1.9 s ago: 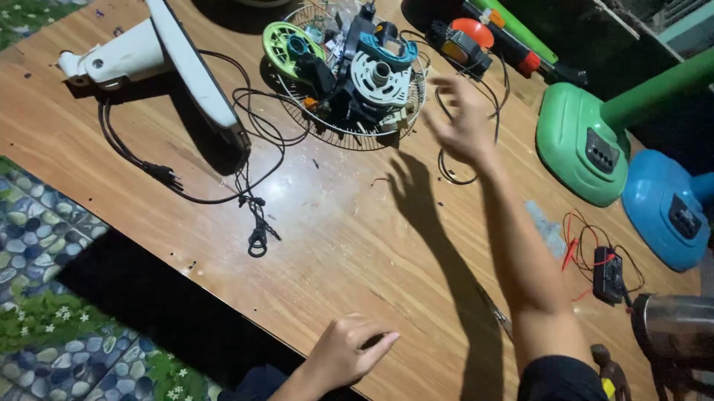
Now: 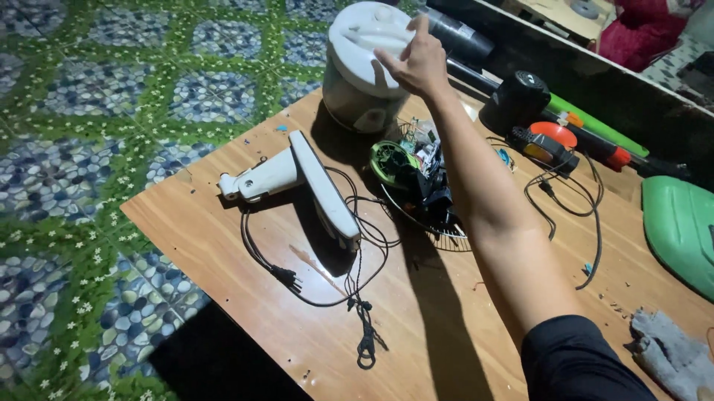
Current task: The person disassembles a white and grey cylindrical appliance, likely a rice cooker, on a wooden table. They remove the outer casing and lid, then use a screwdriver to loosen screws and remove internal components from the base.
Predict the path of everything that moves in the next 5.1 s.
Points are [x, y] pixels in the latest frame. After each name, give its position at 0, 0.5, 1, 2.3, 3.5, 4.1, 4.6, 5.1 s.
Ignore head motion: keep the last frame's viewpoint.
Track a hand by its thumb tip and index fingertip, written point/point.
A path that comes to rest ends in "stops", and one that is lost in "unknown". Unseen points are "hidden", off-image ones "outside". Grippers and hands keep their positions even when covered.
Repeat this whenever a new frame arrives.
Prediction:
white and grey rice cooker: [366, 69] [391, 77] [536, 114] [584, 388] [584, 388] [590, 374] [567, 352] [578, 351]
white switch faceplate with pink label: hidden hidden [357, 158] [357, 158] hidden outside outside outside
right hand: [379, 48]/[411, 27] [451, 80]/[454, 75] [621, 116]/[632, 133] [404, 190]/[390, 160] unknown

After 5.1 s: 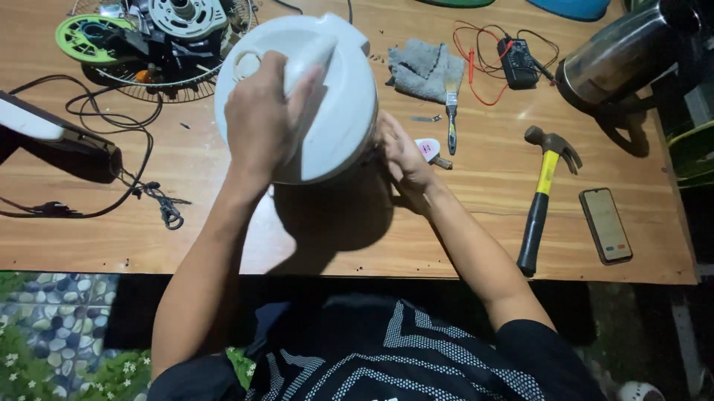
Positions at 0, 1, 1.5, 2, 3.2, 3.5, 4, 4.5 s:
white and grey rice cooker: [301, 106] [311, 137] [306, 143] [301, 149] [233, 126] [224, 141] [230, 126] [251, 120]
round white vented base cover: hidden [384, 141] [369, 136] [362, 154] [383, 150] [383, 149] [374, 72] [374, 72]
white switch faceplate with pink label: [426, 149] [426, 149] [426, 149] [426, 149] [426, 149] [426, 149] [426, 149] [393, 179]
left hand: [313, 70]/[286, 80] [217, 73]/[243, 106] [222, 85]/[239, 111] [223, 86]/[237, 111] [188, 94]/[196, 119] [185, 115]/[195, 136] [162, 147]/[176, 163] [177, 86]/[194, 110]
right hand: [384, 159]/[374, 111] [359, 169]/[393, 96] [362, 167]/[363, 86] [366, 141]/[364, 99] [417, 104]/[402, 107] [423, 111]/[412, 100] [420, 92]/[437, 74] [378, 190]/[390, 152]

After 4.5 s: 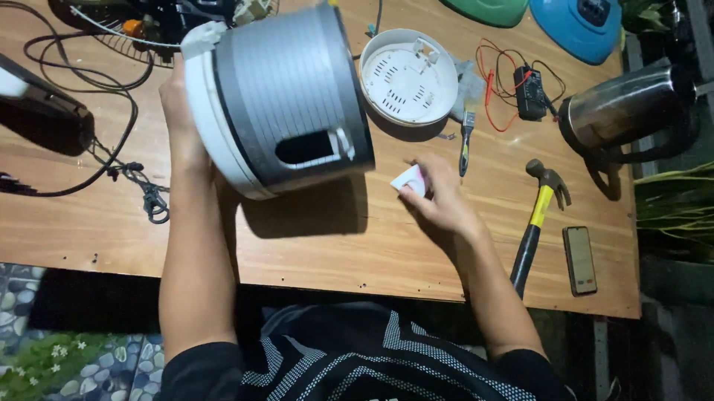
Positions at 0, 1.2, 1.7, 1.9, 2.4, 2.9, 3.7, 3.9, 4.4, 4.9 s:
white and grey rice cooker: [279, 100] [317, 109] [320, 111] [324, 106] [324, 105] [328, 106] [330, 107] [328, 108] [325, 105] [320, 115]
white switch faceplate with pink label: [409, 180] [409, 181] [416, 170] [425, 172] [388, 168] [345, 160] [346, 152] [343, 154] [348, 161] [356, 165]
left hand: [206, 51]/[220, 81] [258, 21]/[263, 50] [262, 11]/[256, 61] [260, 11]/[257, 61] [259, 16]/[256, 57] [261, 14]/[262, 57] [250, 19]/[262, 61] [249, 18]/[263, 64] [252, 18]/[265, 67] [256, 19]/[267, 66]
right hand: [397, 191]/[414, 154] [413, 204]/[416, 199] [429, 194]/[430, 187] [434, 197]/[437, 192] [405, 202]/[411, 194] [345, 198]/[365, 175] [355, 176]/[356, 152] [350, 177]/[353, 148] [339, 186]/[363, 134] [395, 171]/[390, 142]

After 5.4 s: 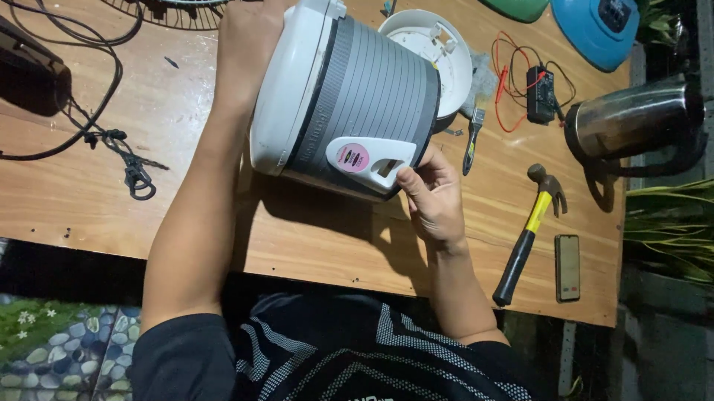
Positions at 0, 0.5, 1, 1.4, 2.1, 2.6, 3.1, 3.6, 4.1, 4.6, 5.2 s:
white and grey rice cooker: [344, 102] [342, 102] [350, 79] [365, 70] [344, 65] [359, 53] [367, 64] [355, 73] [297, 105] [293, 121] [291, 133]
white switch faceplate with pink label: [369, 162] [369, 167] [392, 110] [393, 76] [380, 56] [398, 48] [403, 74] [373, 117] [276, 179] [268, 214] [286, 226]
left hand: outside/[291, 52] outside/[262, 50] outside [318, 4]/outside [316, 5]/outside outside [314, 18]/outside [279, 52]/outside [174, 62]/[215, 75] [179, 92]/[203, 54] [164, 138]/[178, 83]
right hand: [397, 169]/[404, 172] [400, 179]/[412, 188] [431, 116]/[427, 109] [584, 34]/outside outside outside [450, 79]/[439, 66] [412, 133]/[408, 112] [308, 211]/[321, 195] [292, 234]/[314, 241] [288, 230]/[300, 218]

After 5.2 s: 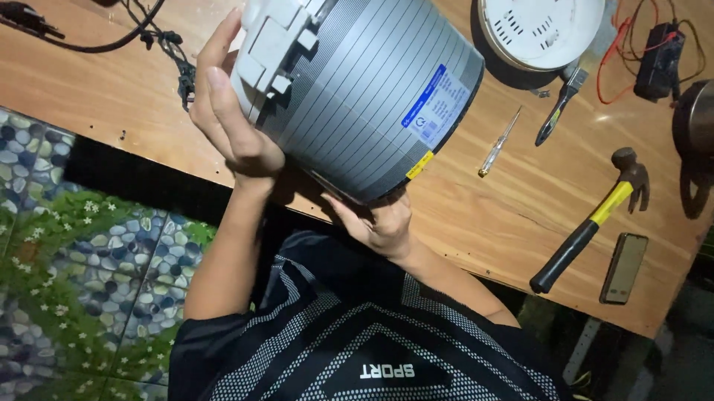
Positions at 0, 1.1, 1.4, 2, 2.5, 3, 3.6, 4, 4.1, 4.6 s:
white and grey rice cooker: [355, 89] [411, 76] [460, 71] [491, 74] [468, 43] [409, 68] [445, 64] [443, 75] [448, 65] [441, 77]
white switch faceplate with pink label: [331, 189] [400, 165] [424, 154] [484, 129] [531, 108] [463, 153] [452, 99] [468, 96] [473, 90] [463, 100]
left hand: [216, 80]/[237, 11] outside/[275, 21] outside outside outside outside [351, 45]/outside outside outside [397, 17]/outside
right hand: [333, 193]/[347, 184] [433, 175]/[449, 151] [486, 149]/[510, 130] [523, 129]/[528, 100] [577, 81]/[556, 51] [508, 132]/[501, 125] [490, 161]/[498, 110] [501, 138]/[500, 139] [500, 141]/[501, 147] [489, 147]/[482, 126]

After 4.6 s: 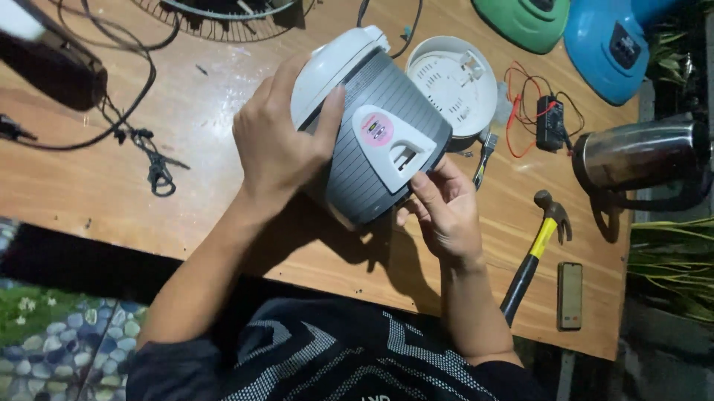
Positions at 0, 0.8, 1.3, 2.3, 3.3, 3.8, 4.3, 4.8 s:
white and grey rice cooker: [371, 128] [373, 129] [373, 133] [372, 130] [372, 133] [375, 133] [373, 125] [359, 120]
white switch faceplate with pink label: [392, 145] [397, 144] [396, 147] [398, 142] [396, 145] [398, 149] [398, 132] [360, 89]
left hand: [334, 89]/[315, 55] [316, 84]/[317, 54] [315, 87]/[315, 55] [316, 88]/[316, 55] [316, 89]/[316, 59] [317, 93]/[316, 59] [308, 79]/[309, 50] [270, 35]/outside
right hand: [416, 177]/[409, 163] [411, 182]/[422, 167] [415, 183]/[429, 181] [427, 171]/[426, 147] [433, 165]/[426, 150] [430, 165]/[423, 145] [422, 146]/[445, 102] [439, 119]/[432, 104]

